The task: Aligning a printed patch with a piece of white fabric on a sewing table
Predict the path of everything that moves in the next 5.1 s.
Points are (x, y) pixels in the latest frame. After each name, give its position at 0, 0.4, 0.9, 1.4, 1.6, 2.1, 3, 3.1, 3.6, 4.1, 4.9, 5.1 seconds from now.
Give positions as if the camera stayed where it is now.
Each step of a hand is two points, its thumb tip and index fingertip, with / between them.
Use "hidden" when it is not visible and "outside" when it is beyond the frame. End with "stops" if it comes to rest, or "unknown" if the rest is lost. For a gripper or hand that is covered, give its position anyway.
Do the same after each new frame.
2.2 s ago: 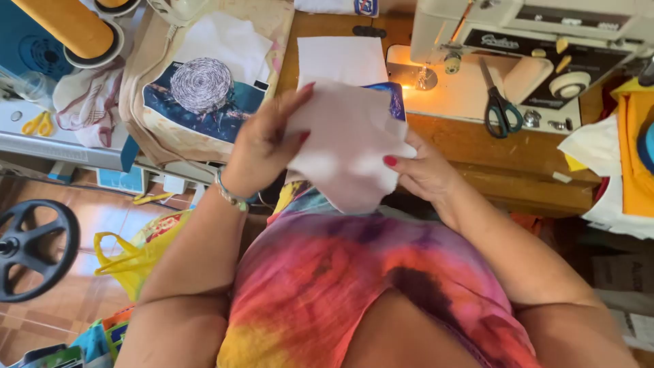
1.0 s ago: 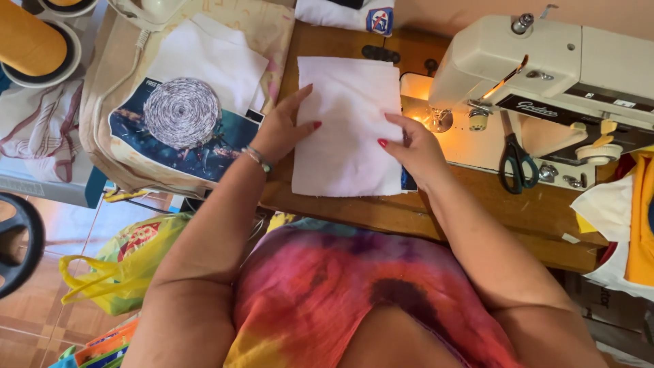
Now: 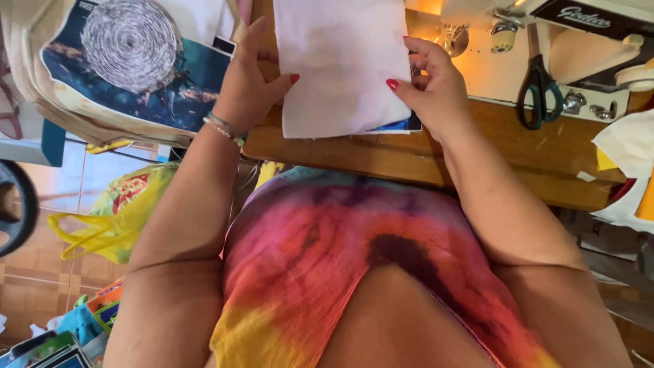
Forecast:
plain white fabric piece: (342, 61) (345, 67) (348, 69) (352, 69) (349, 69) (346, 69) (348, 57) (348, 57) (348, 54) (344, 50) (346, 47) (345, 43)
left hand: (294, 77)/(264, 20) (293, 96)/(280, 39) (305, 57)/(295, 22) (309, 57)/(282, 48) (302, 76)/(296, 26) (297, 82)/(293, 33) outside outside outside outside (344, 11)/outside (375, 67)/(367, 15)
right hand: (393, 84)/(406, 42) (392, 102)/(399, 77) (394, 105)/(398, 81) (397, 103)/(403, 72) (393, 107)/(398, 75) (392, 109)/(397, 75) (390, 110)/(399, 79) (390, 110)/(399, 78) (390, 110)/(399, 77) (393, 109)/(400, 78) (391, 107)/(398, 76) (396, 104)/(404, 75)

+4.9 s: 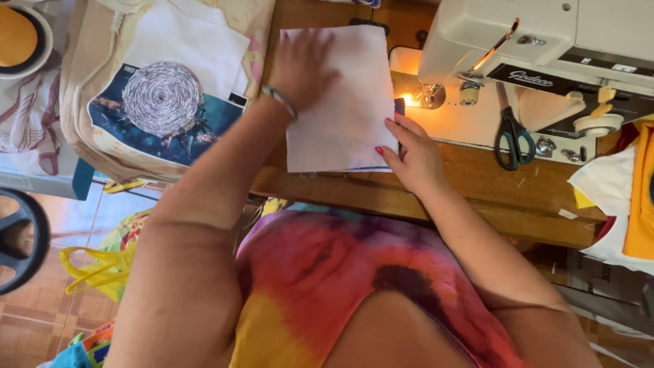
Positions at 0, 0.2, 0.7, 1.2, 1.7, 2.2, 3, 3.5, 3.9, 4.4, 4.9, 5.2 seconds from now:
plain white fabric piece: (340, 100) (339, 97) (338, 95) (339, 107) (337, 108) (339, 108) (339, 112) (340, 117) (244, 67) (177, 71) stops
blue Frozen print patch joined to white fabric: (400, 107) (400, 107) (400, 107) (400, 107) (400, 107) (400, 107) (400, 107) (400, 107) (400, 107) (400, 107) (400, 107) (344, 123)
left hand: (339, 72)/(332, 33) (365, 116)/(358, 75) (388, 150)/(385, 106) (396, 154)/(393, 108) (394, 148)/(389, 100) (392, 154)/(390, 106) (376, 173)/(385, 164) (376, 165)/(378, 160) (327, 122)/(312, 121) (273, 124)/(283, 117) (295, 124)/(289, 108) (311, 128)/(308, 107)
right hand: (380, 150)/(386, 124) (384, 147)/(390, 123) (443, 150)/(445, 136) (434, 165)/(429, 158) (441, 151)/(436, 146) (444, 146)/(443, 145) (443, 149)/(439, 145) (444, 149)/(440, 145) (448, 153)/(444, 149) (444, 152)/(441, 150) (436, 154)/(435, 149) (397, 128)/(398, 115)

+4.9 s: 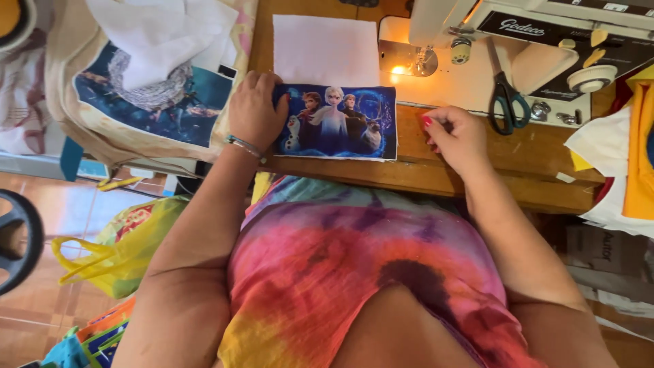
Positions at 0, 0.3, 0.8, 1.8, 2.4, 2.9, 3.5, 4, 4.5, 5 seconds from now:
blue Frozen print patch joined to white fabric: (332, 94) (334, 94) (353, 94) (355, 96) (357, 95) (340, 93) (313, 32) (376, 128) (387, 129) (397, 120)
left hand: (286, 99)/(278, 82) (301, 101)/(298, 79) (348, 135)/(352, 114) (335, 134)/(357, 122) (331, 145)/(352, 128) (293, 87)/(309, 76) (313, 66)/(312, 42) (352, 154)/(362, 114) (354, 176)/(367, 153) (339, 141)/(341, 139)
right hand: (430, 123)/(428, 119) (389, 97)/(390, 85) (404, 116)/(407, 107) (434, 109)/(433, 95) (494, 113)/(498, 87) (491, 123)/(493, 115) (509, 128)/(509, 122) (446, 139)/(452, 118) (450, 116)/(463, 111) (370, 185)/(375, 136)

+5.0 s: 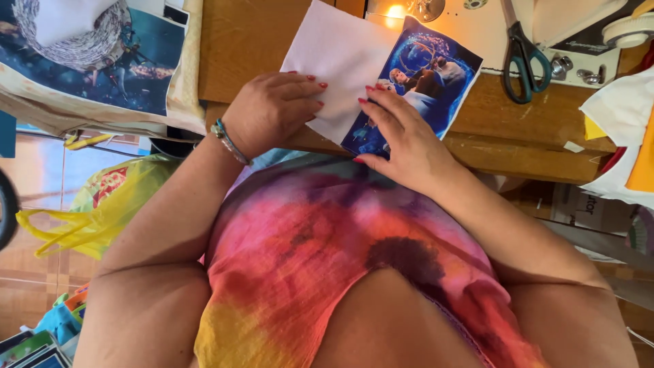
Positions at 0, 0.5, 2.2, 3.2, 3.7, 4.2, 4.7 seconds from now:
blue Frozen print patch joined to white fabric: (388, 82) (421, 62) (424, 76) (391, 92) (405, 90) (415, 111) (416, 111)
scissors with black and teal handles: (520, 49) (520, 49) hidden (509, 22) (507, 34) (474, 117) (462, 94)
left hand: (317, 110)/(320, 106) (382, 50)/(366, 48) (189, 139)/(183, 130) (324, 86)/(329, 78) (398, 119)/(404, 70) (403, 140)/(418, 94) (399, 136)/(417, 93)
right hand: (354, 161)/(360, 104) (407, 99)/(394, 65) (436, 68)/(429, 54) (482, 54)/(474, 51) (509, 62)/(512, 23) (449, 94)/(447, 99) (444, 91)/(445, 93)

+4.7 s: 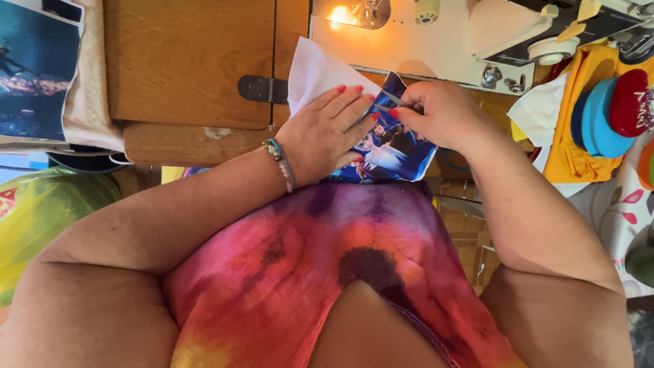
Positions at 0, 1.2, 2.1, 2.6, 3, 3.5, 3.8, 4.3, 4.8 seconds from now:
blue Frozen print patch joined to white fabric: (376, 133) (372, 137) (371, 138) (375, 133) (373, 134) (362, 132) (362, 129) (359, 128) (354, 135)
scissors with black and teal handles: (414, 108) (407, 103) (407, 104) (416, 86) (409, 80) (411, 93) (434, 81) (445, 62) (448, 76)
left hand: (359, 157)/(377, 116) (359, 155)/(377, 117) (359, 154)/(378, 118) (358, 162)/(376, 119) (357, 161)/(375, 120) (361, 114)/(373, 88) (385, 73)/(372, 63) (369, 91)/(366, 84) (366, 97)/(369, 102)
right hand: (401, 111)/(401, 113) (394, 107)/(394, 103) (395, 107)/(395, 103) (396, 95)/(404, 87) (390, 88)/(397, 84) (392, 92)/(400, 88) (422, 86)/(426, 80) (416, 62)/(414, 60) (384, 96)/(380, 88)

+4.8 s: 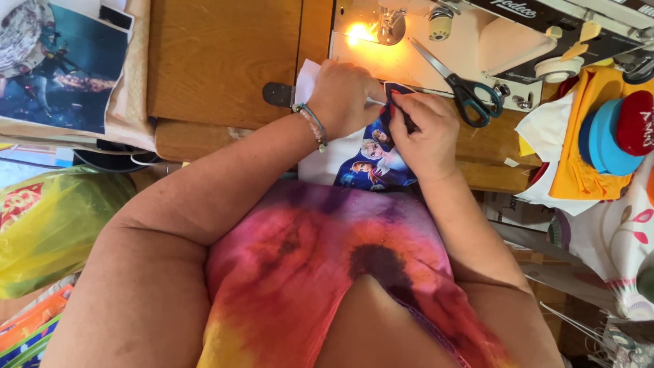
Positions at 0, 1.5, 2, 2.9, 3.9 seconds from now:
left hand: (381, 106)/(383, 111) (376, 94)/(365, 105) (373, 95)/(356, 103) (377, 111)/(364, 111) (373, 115)/(372, 107)
right hand: (398, 105)/(394, 97) (391, 117)/(384, 119) (398, 111)/(394, 110) (379, 116)/(375, 116) (387, 106)/(386, 103)

